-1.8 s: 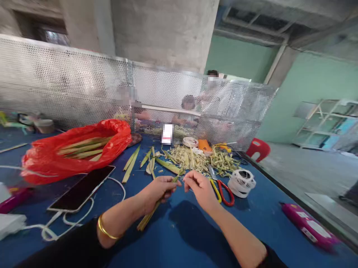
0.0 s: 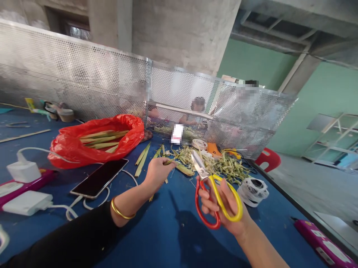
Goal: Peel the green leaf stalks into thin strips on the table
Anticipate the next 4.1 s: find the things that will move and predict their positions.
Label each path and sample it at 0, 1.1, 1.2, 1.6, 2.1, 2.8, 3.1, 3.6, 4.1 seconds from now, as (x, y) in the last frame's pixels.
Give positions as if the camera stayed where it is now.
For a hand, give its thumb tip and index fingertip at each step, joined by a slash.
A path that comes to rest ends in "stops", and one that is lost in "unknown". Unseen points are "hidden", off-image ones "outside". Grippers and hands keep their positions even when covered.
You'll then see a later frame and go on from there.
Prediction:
red and yellow handled scissors: (211, 190) (209, 202) (209, 202) (208, 203) (216, 184) (221, 189) (223, 190) (235, 195) (235, 195)
green leaf stalk split into strips: (164, 170) (172, 167) (172, 167) (172, 166) (176, 162) (183, 164) (174, 189) (175, 202) (183, 199)
left hand: (177, 163)/(175, 167) (179, 167)/(176, 174) (179, 167)/(177, 174) (179, 167)/(176, 174) (189, 159)/(185, 164) (209, 152)/(201, 155) (184, 157)/(189, 168) (192, 182)/(194, 189) (198, 185)/(194, 191)
right hand: (220, 178)/(201, 179) (216, 178)/(194, 190) (215, 179)/(193, 190) (211, 181)/(193, 192) (216, 184)/(219, 180) (224, 190)/(224, 186) (222, 185)/(222, 182) (189, 174)/(193, 184) (195, 172)/(194, 182)

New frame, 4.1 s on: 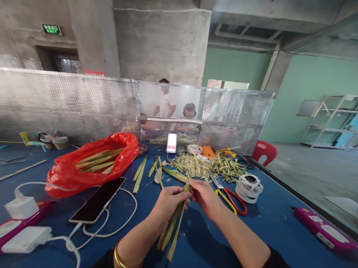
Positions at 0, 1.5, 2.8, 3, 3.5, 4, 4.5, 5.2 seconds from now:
green leaf stalk split into strips: (180, 208) (188, 210) (183, 198) (177, 201) (174, 204) (183, 199) (181, 196) (177, 190)
left hand: (193, 192)/(190, 199) (185, 185)/(189, 189) (187, 191)/(192, 197) (184, 189)/(189, 193) (186, 188)/(189, 191) (188, 190)/(193, 192) (185, 188)/(186, 191) (178, 181)/(182, 180)
right hand: (188, 180)/(190, 190) (186, 194)/(183, 191) (188, 184)/(191, 189) (189, 186)/(188, 189) (191, 184)/(188, 186) (192, 180)/(197, 190) (187, 183)/(192, 196) (187, 199)/(190, 202)

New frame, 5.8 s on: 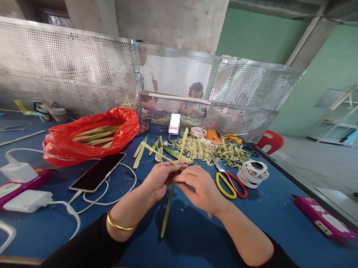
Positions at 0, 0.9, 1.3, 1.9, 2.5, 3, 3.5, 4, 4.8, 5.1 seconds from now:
green leaf stalk split into strips: (176, 173) (182, 184) (173, 180) (176, 180) (185, 170) (181, 169) (179, 169) (184, 169) (183, 166) (182, 165)
left hand: (182, 167)/(184, 165) (190, 176)/(189, 180) unknown
right hand: (180, 181)/(174, 181) (187, 173)/(187, 175) (178, 187)/(177, 191) (179, 181)/(175, 183) (190, 162)/(188, 165) (189, 163)/(190, 171) (183, 177)/(176, 176) (191, 166)/(191, 172) (188, 165)/(190, 172) (187, 169)/(187, 177)

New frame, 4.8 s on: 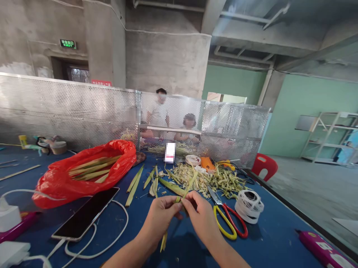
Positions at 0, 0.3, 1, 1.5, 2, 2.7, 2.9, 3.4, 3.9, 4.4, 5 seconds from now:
green leaf stalk split into strips: (179, 201) (178, 200) (167, 197) (168, 196) (168, 196) (169, 200) (175, 204) (179, 209) (181, 210) (179, 209) (183, 213)
left hand: (186, 204)/(190, 204) (183, 203)/(186, 205) (172, 193)/(172, 194) (173, 194)/(173, 194) (174, 193)/(174, 194) (177, 195)/(176, 197) (181, 197)/(181, 197) (185, 201)/(180, 202) (186, 205)/(185, 206) (183, 202)/(182, 204) (188, 211)/(186, 211)
right hand: (184, 199)/(187, 207) (183, 204)/(183, 214) (194, 175)/(196, 168) (204, 172)/(207, 163) (200, 183)/(202, 177) (181, 213)/(181, 219) (189, 204)/(188, 200) (191, 207)/(185, 207) (194, 203)/(199, 223) (192, 207)/(197, 222) (211, 189)/(207, 202)

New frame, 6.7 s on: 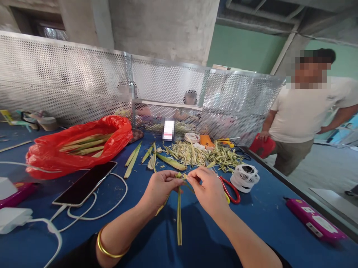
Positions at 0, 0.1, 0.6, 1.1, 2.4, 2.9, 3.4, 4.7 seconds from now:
right hand: (190, 176)/(191, 183) (189, 177)/(190, 184) (188, 176)/(185, 181) (187, 177)/(186, 183) (188, 177)/(187, 183) (188, 177)/(187, 183) (185, 178)/(187, 175) (187, 177)/(188, 182)

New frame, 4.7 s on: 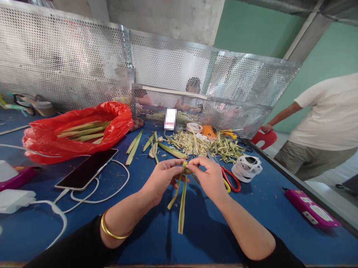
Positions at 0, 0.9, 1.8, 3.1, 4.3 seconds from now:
left hand: (186, 168)/(188, 166) (189, 173)/(186, 170) (190, 174)/(184, 166) (189, 176)/(184, 172) (190, 173)/(184, 170)

